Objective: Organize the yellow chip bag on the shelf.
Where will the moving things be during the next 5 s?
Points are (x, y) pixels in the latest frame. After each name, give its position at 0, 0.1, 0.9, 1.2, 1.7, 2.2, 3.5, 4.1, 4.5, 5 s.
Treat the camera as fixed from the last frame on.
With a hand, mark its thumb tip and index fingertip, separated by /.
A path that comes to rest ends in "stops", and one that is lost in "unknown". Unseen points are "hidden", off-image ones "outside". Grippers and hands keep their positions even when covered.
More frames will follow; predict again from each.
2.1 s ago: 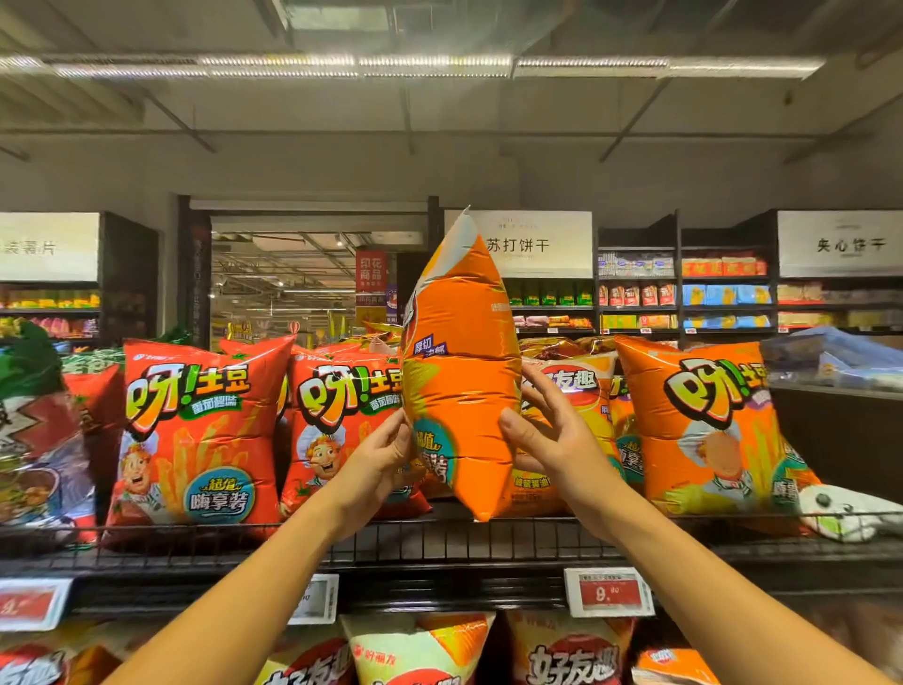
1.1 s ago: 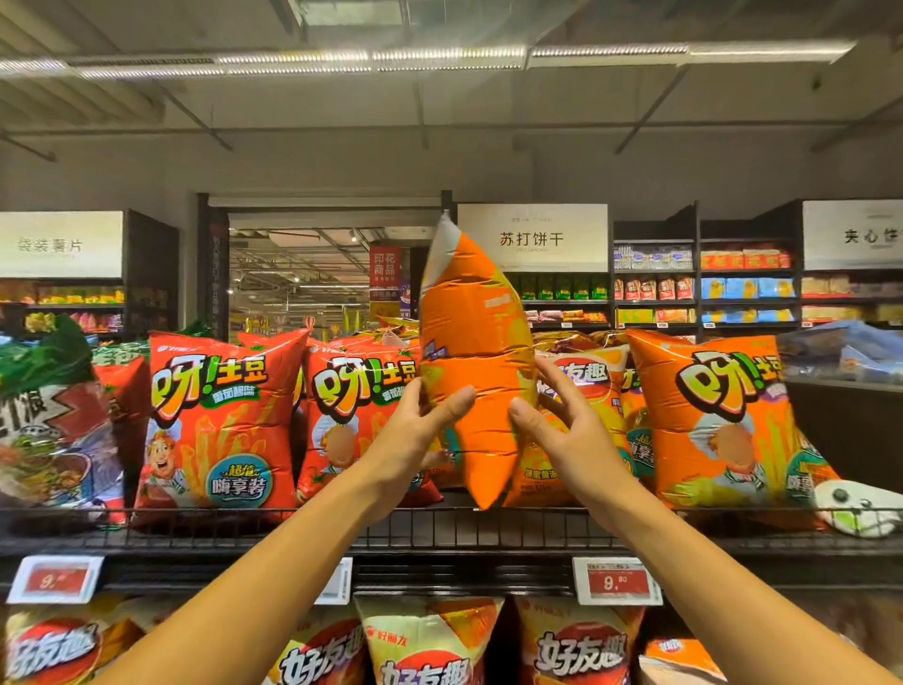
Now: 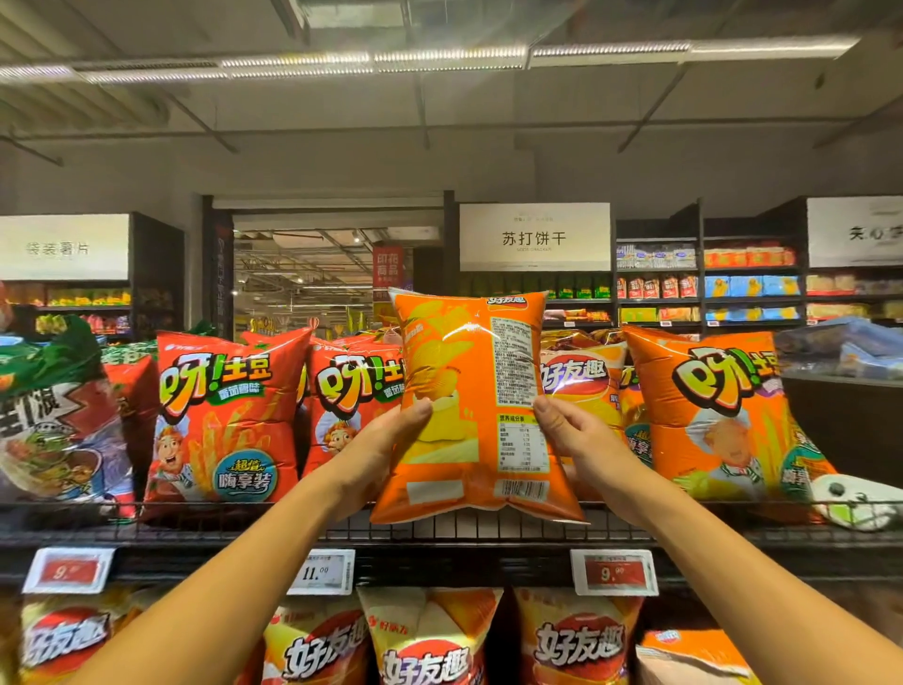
yellow-orange chip bag: (476, 407) (476, 409) (475, 404) (484, 389) (488, 386) (480, 403) (470, 374) (498, 369) (486, 365) (473, 410)
left hand: (438, 403)/(451, 403) (438, 401)/(454, 404) (438, 439)/(444, 403) (435, 469)/(440, 398) (439, 468)/(438, 394) (440, 425)/(444, 408) (491, 426)/(434, 346) (448, 399)/(450, 369) (452, 402)/(444, 364) (441, 439)/(434, 412)
right hand: (535, 400)/(513, 401) (536, 398)/(513, 404) (529, 430)/(525, 394) (531, 461)/(526, 389) (532, 457)/(528, 387) (547, 414)/(522, 388) (535, 393)/(528, 367) (551, 400)/(543, 372) (527, 411)/(537, 372) (511, 435)/(516, 401)

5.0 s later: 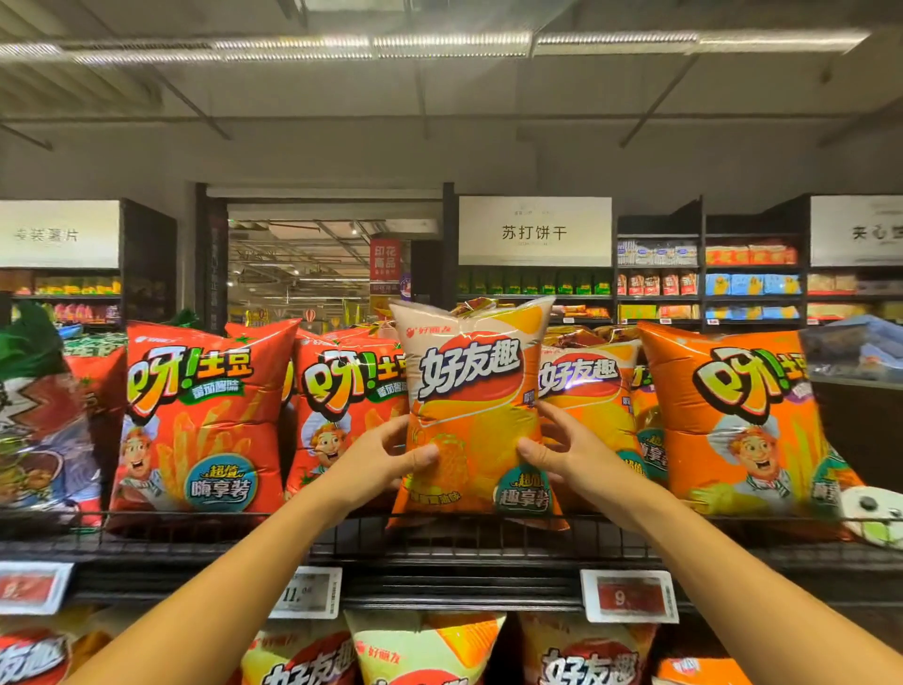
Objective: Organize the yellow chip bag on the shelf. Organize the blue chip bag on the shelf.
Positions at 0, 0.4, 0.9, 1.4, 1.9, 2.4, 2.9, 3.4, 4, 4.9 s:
yellow-orange chip bag: (474, 412) (477, 430) (479, 430) (481, 428) (477, 422) (477, 422) hidden hidden hidden hidden
left hand: (439, 446)/(432, 414) (445, 453)/(431, 428) (444, 451)/(428, 433) (424, 473)/(402, 448) (344, 520)/(354, 501) outside outside outside outside outside
right hand: (517, 442)/(521, 403) (522, 451)/(530, 411) (529, 445)/(532, 416) (520, 447)/(532, 415) (516, 450)/(521, 414) (198, 532)/(180, 509) outside outside outside outside

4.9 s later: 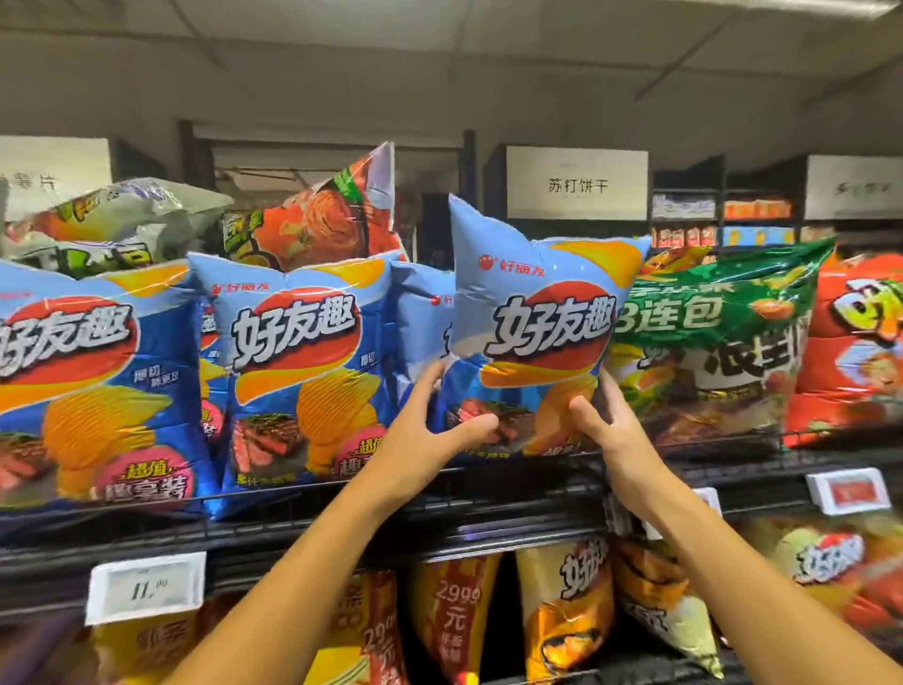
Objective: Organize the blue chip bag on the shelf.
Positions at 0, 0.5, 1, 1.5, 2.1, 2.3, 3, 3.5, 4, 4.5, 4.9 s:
blue chip bag: (536, 336) (500, 322) (508, 312) (528, 313) (531, 313) (525, 317) (516, 312) (513, 290) (514, 309) (559, 292) (507, 308)
left hand: (495, 421)/(465, 356) (473, 392)/(441, 344) (484, 400)/(461, 367) (470, 399)/(452, 358) (463, 393)/(464, 365) (439, 383)/(470, 371) (475, 402)/(441, 359) (466, 364)/(431, 333) (473, 328)/(467, 332) (523, 325)/(489, 303) (512, 362)/(473, 315)
right hand: (565, 401)/(574, 346) (569, 357)/(553, 340) (565, 379)/(548, 348) (598, 370)/(544, 368) (593, 368)/(542, 370) (586, 382)/(543, 367) (578, 377)/(539, 371) (589, 340)/(581, 311) (598, 343)/(572, 300) (579, 359)/(618, 257) (595, 331)/(607, 276)

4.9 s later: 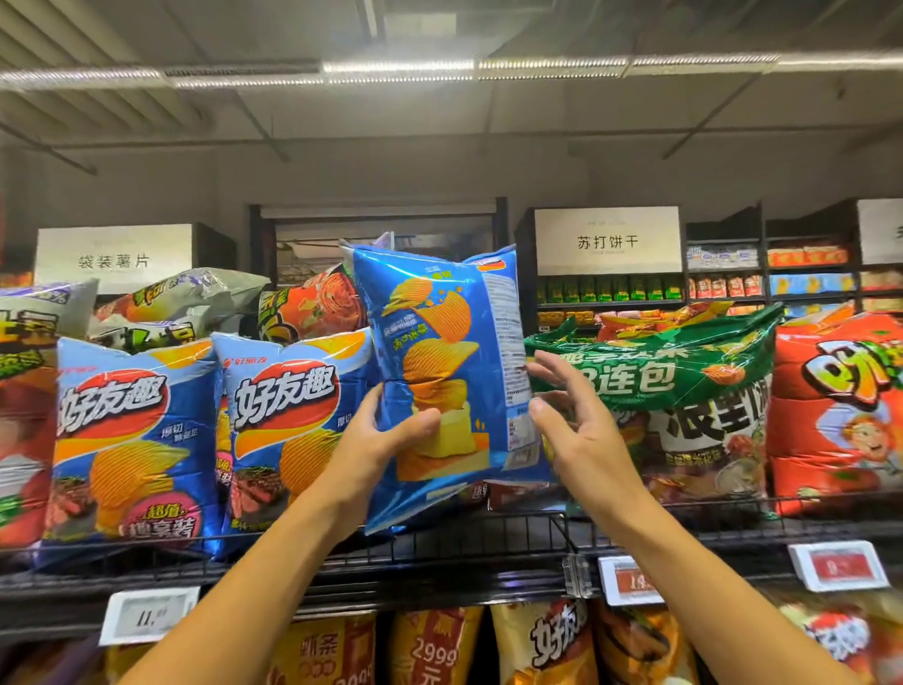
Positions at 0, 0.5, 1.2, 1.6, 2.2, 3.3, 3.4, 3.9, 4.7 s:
blue chip bag: (449, 379) (460, 384) (447, 371) (484, 369) (497, 364) (489, 384) (489, 385) (480, 404) (474, 411)
left hand: (439, 427)/(428, 384) (433, 448)/(436, 402) (451, 416)/(421, 372) (431, 401)/(435, 366) (459, 434)/(451, 401) (455, 447)/(427, 403) (456, 450)/(429, 406) (454, 469)/(435, 427) (455, 470)/(428, 433)
right hand: (524, 398)/(530, 352) (526, 424)/(518, 383) (517, 414)/(528, 370) (493, 423)/(515, 378) (550, 423)/(507, 398) (526, 453)/(531, 405) (526, 454)/(531, 406) (523, 470)/(524, 432) (526, 476)/(535, 430)

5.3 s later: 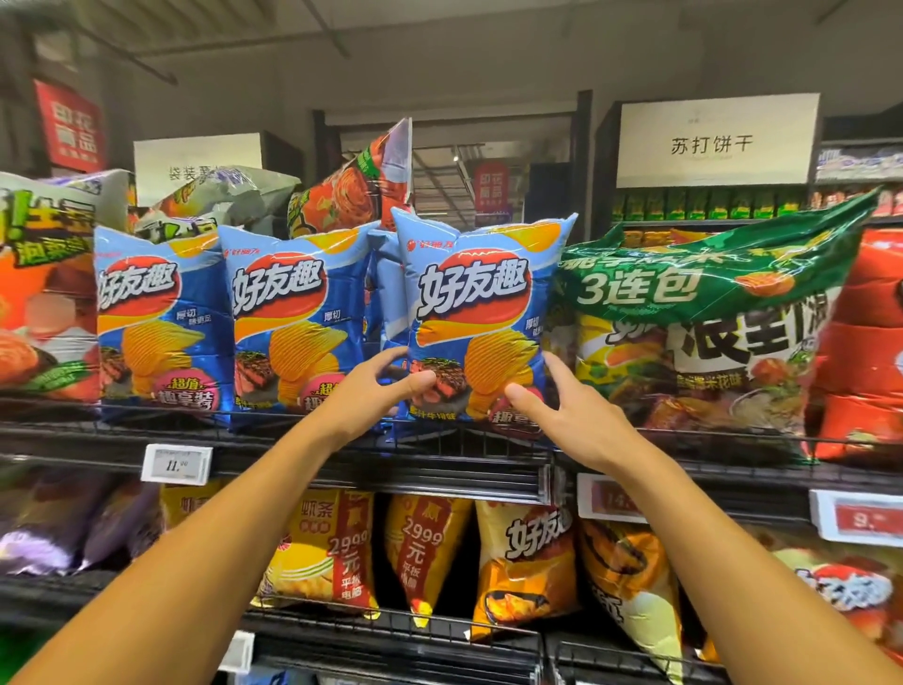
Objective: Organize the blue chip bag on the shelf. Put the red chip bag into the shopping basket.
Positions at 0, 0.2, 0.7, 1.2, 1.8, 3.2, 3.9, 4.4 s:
blue chip bag: (477, 322) (477, 323) (497, 324) (497, 324) (497, 324) hidden hidden hidden
left hand: (431, 371)/(415, 342) (433, 369)/(410, 344) (385, 370)/(389, 340) (111, 392)/(148, 379) outside outside outside outside
right hand: (509, 384)/(536, 344) (510, 382)/(535, 343) (502, 363)/(552, 332) (351, 384)/(424, 351) outside outside outside/(7, 318) outside/(5, 311)

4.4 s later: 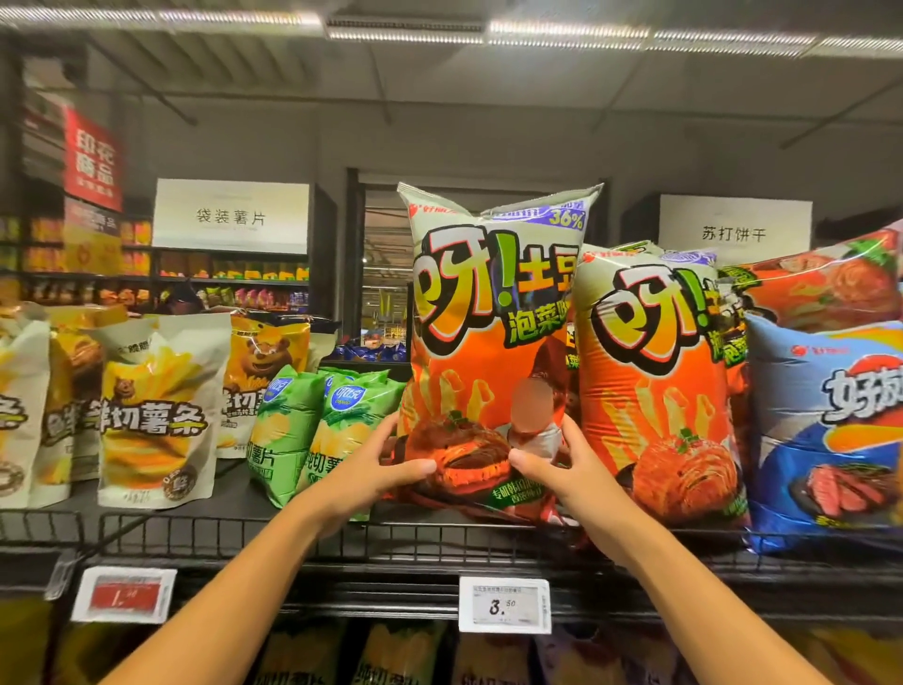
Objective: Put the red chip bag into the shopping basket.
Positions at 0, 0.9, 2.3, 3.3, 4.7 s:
red chip bag: (487, 350) (468, 379) (455, 296) (397, 373) (468, 411)
left hand: (440, 466)/(426, 410) (429, 443)/(424, 423) (449, 405)/(400, 347) (307, 420)/(386, 408) (411, 430)/(425, 421)
right hand: (513, 453)/(537, 403) (520, 426)/(508, 407) (458, 425)/(524, 368) (475, 398)/(472, 367) (504, 468)/(535, 396)

